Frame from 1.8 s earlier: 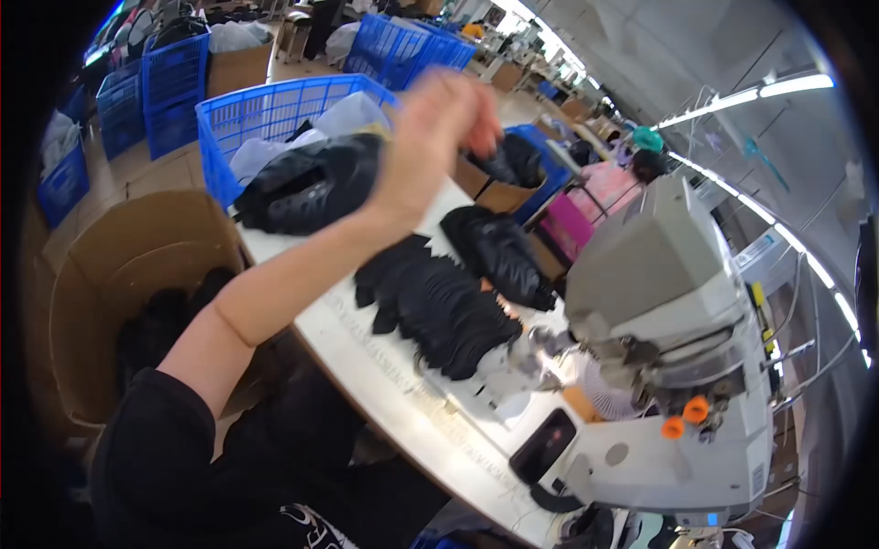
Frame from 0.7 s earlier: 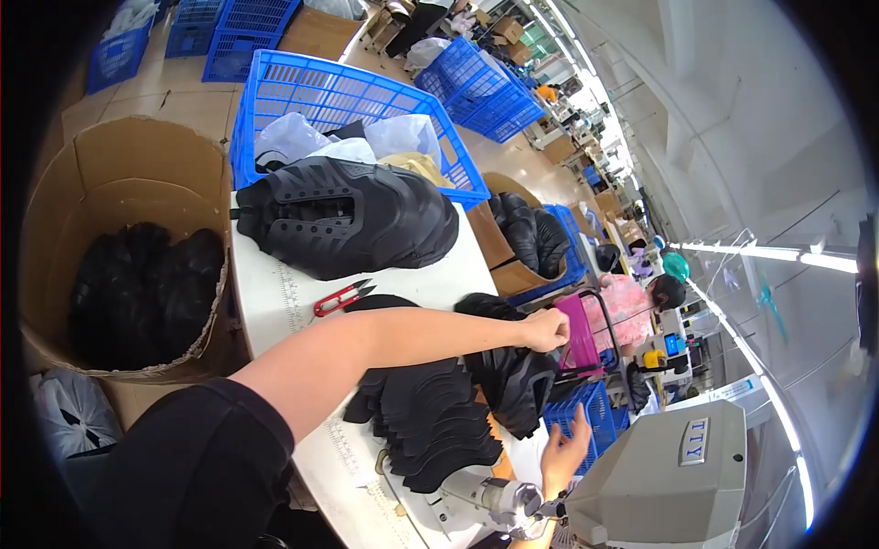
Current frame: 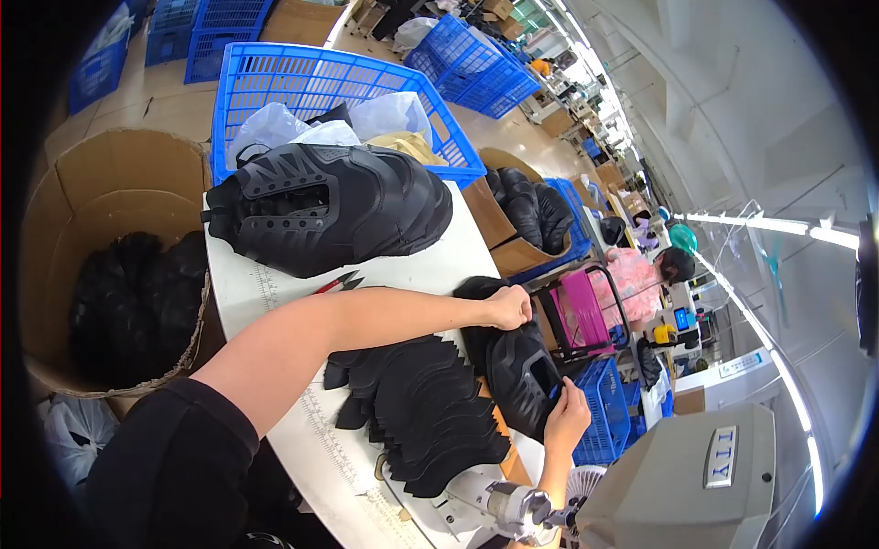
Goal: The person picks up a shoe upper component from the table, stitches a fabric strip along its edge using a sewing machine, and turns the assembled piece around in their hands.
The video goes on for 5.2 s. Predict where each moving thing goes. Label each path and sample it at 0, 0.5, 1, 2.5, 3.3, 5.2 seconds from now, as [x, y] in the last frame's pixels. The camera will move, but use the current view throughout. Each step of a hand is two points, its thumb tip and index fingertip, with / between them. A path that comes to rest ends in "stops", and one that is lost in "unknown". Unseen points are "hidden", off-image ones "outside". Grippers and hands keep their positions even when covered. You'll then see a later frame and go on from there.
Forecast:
black shoe upper: [525, 380] [554, 412] outside outside outside outside
left hand: [522, 319]/[524, 320] [513, 298]/[519, 299] [444, 384]/[456, 359] [502, 545]/[530, 539] [508, 548]/[529, 533] [517, 545]/[542, 540]
right hand: [567, 391]/[568, 379] [595, 437]/[599, 433] outside outside/[534, 546] outside/[537, 541] outside

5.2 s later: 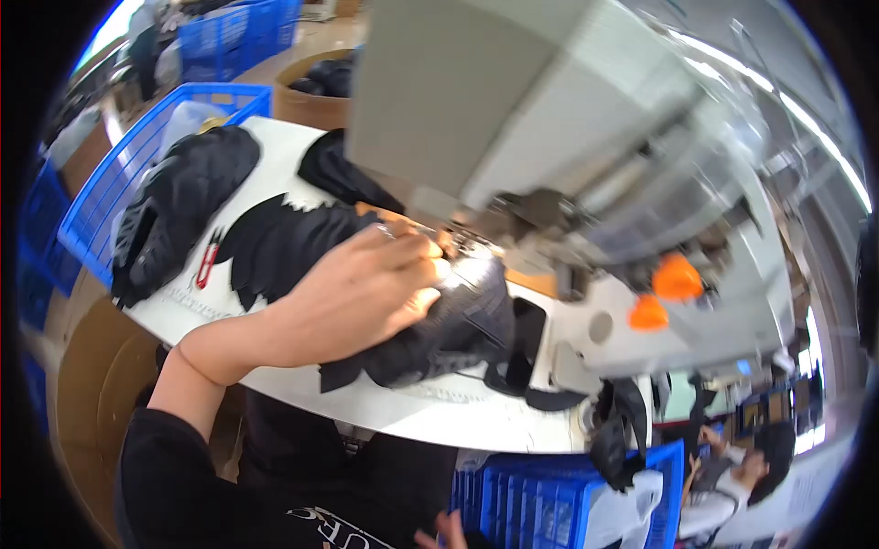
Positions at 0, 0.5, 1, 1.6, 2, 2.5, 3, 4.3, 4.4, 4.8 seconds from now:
black shoe upper: [456, 327] [446, 328] [416, 312] [427, 342] [432, 331] [427, 335] [431, 325] [447, 317] [453, 317] [461, 310]
curved black fabric strip: [343, 373] [340, 374] [354, 320] [377, 305] [379, 327] [374, 307] [378, 316] [398, 321] [405, 325] [414, 326]
left hand: [420, 296]/[438, 272] [422, 301]/[436, 278] [359, 271]/[407, 260] [392, 281]/[419, 263] [402, 283]/[420, 268] [392, 280]/[423, 261] [394, 283]/[420, 264] [399, 282]/[425, 260] stops
right hand: outside/[453, 524] outside [518, 424]/[536, 415] [461, 326]/[445, 304] [459, 328]/[444, 305] [455, 328]/[443, 300] [461, 324]/[445, 292] [471, 295]/[456, 277] [475, 293]/[460, 278] [496, 323]/[484, 288]

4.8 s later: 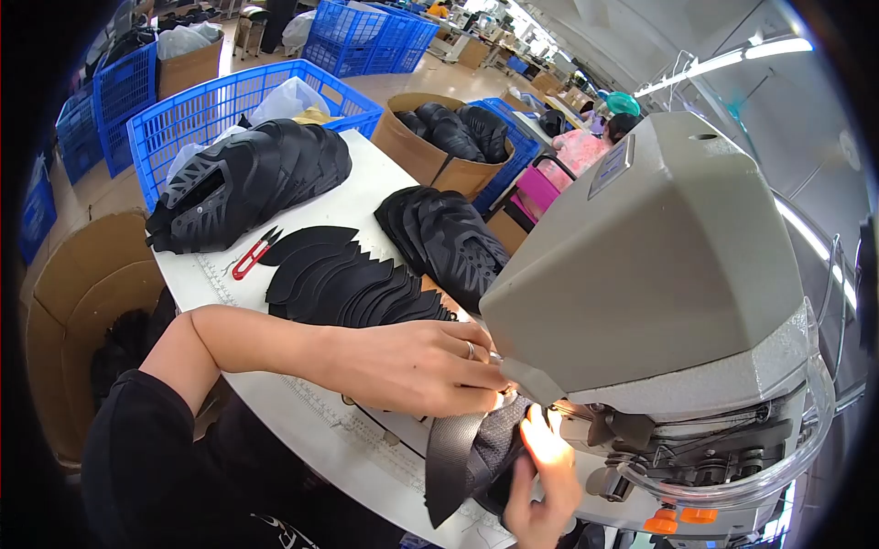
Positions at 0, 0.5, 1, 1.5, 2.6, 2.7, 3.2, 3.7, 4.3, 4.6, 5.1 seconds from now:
black shoe upper: [497, 446] [524, 429] [533, 425] [528, 428] [525, 418] stops
curved black fabric strip: [450, 450] [468, 459] [511, 427] [480, 457] [489, 462] [489, 463] [504, 466] [501, 459] [510, 453] [506, 453] [507, 446]
left hand: [455, 402]/[484, 394] [454, 411]/[483, 402] [468, 403]/[487, 390] [459, 413]/[477, 402] [463, 424]/[470, 416] [464, 419]/[473, 413] [466, 426]/[479, 423] [463, 416]/[479, 408] [462, 421]/[481, 411] [462, 410]/[479, 403] [469, 412]/[480, 403]
right hand: [519, 460]/[525, 430] [455, 459]/[473, 453] [472, 460]/[465, 439] [470, 467]/[485, 444] [485, 461]/[497, 450] [483, 460]/[497, 449] [502, 472]/[513, 453] [500, 473]/[515, 447] [503, 478]/[523, 452] [497, 475]/[521, 448] [510, 476]/[523, 446]

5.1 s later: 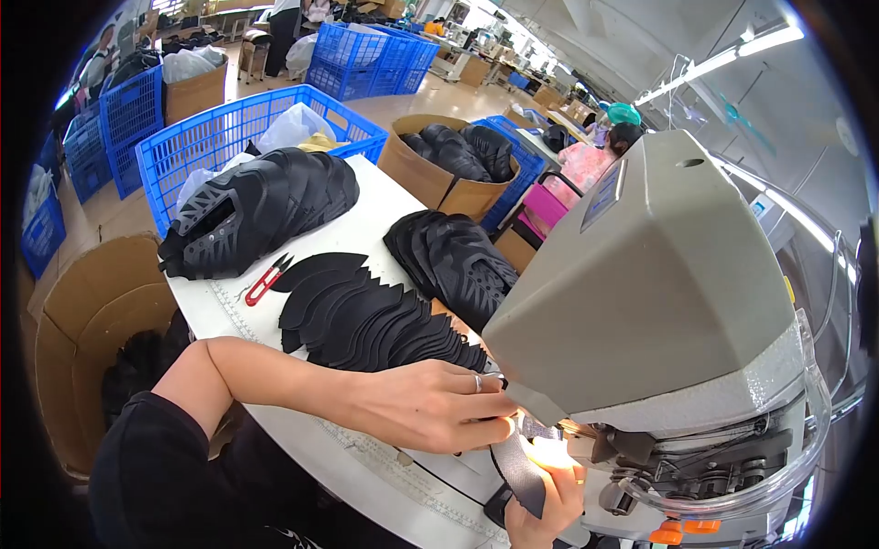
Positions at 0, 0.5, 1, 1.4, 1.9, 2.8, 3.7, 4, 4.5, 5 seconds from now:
right hand: [520, 493]/[532, 463] [513, 484]/[523, 465] [504, 480]/[518, 458] [504, 478]/[513, 455] [506, 472]/[515, 450] [501, 473]/[507, 448] [505, 469]/[508, 448] [509, 466]/[511, 443] [511, 462]/[514, 441] [518, 479]/[517, 448]

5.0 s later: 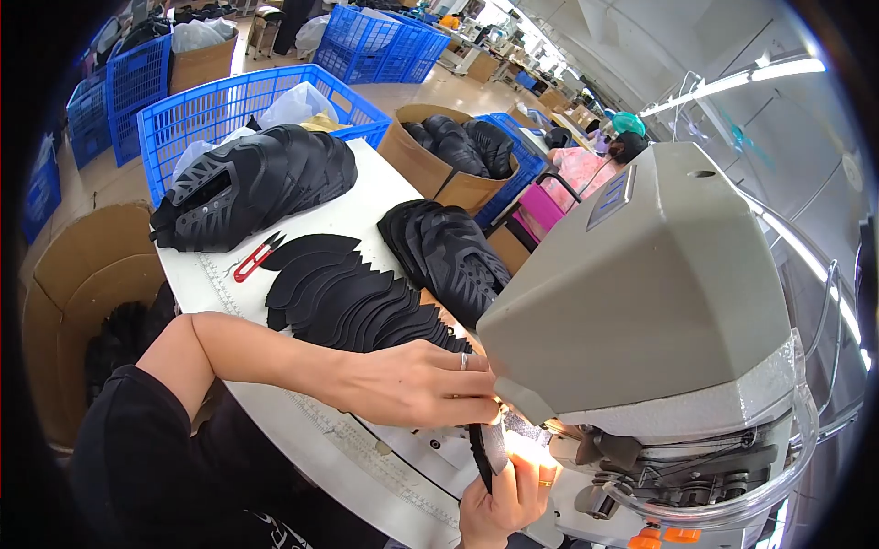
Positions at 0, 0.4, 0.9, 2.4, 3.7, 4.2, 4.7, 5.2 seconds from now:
left hand: [454, 417]/[476, 410] [455, 416]/[481, 414] [454, 418]/[479, 412] [455, 427]/[478, 422] stops
right hand: [496, 475]/[497, 444] [494, 477]/[496, 448] [499, 478]/[498, 461] [496, 475]/[492, 457] [493, 469]/[492, 439] [483, 468]/[486, 440] [463, 468]/[471, 455] [473, 468]/[473, 454]

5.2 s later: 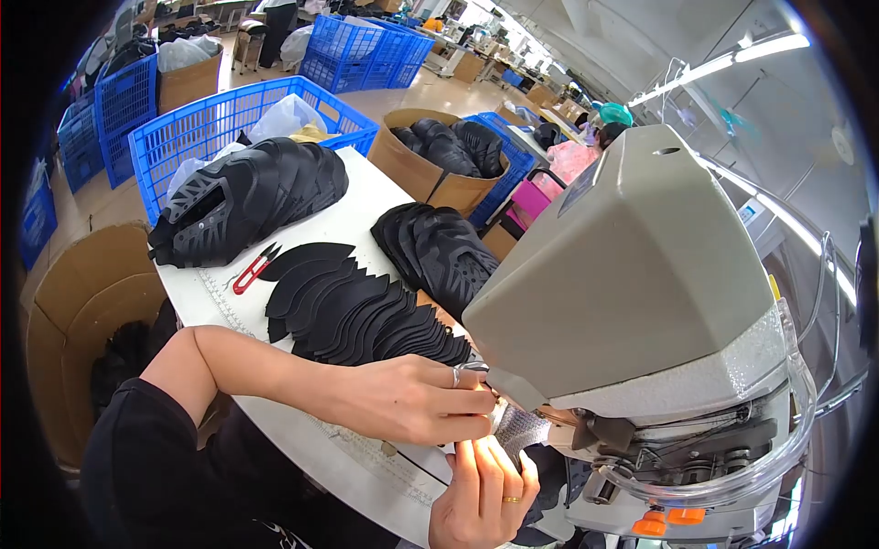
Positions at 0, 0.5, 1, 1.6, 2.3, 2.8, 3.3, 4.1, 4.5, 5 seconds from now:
black shoe upper: [523, 435] [526, 435] [531, 444] [529, 443] [533, 442] [529, 433] [505, 438] [500, 424] stops
left hand: [452, 426]/[473, 421] [449, 418]/[473, 410] [463, 420]/[475, 407] [449, 420]/[474, 414] [448, 405]/[477, 396] [455, 400]/[481, 391] [457, 409]/[471, 401] [446, 394]/[454, 388] [448, 400]/[453, 391] [450, 396]/[462, 388]
right hand: [472, 460]/[471, 446] [472, 462]/[471, 434] [475, 467]/[477, 447] [475, 460]/[473, 441] [481, 439]/[486, 425] [478, 440]/[483, 424] [506, 448]/[497, 427] [516, 448]/[505, 424] [530, 463]/[518, 434] [534, 459]/[523, 431]

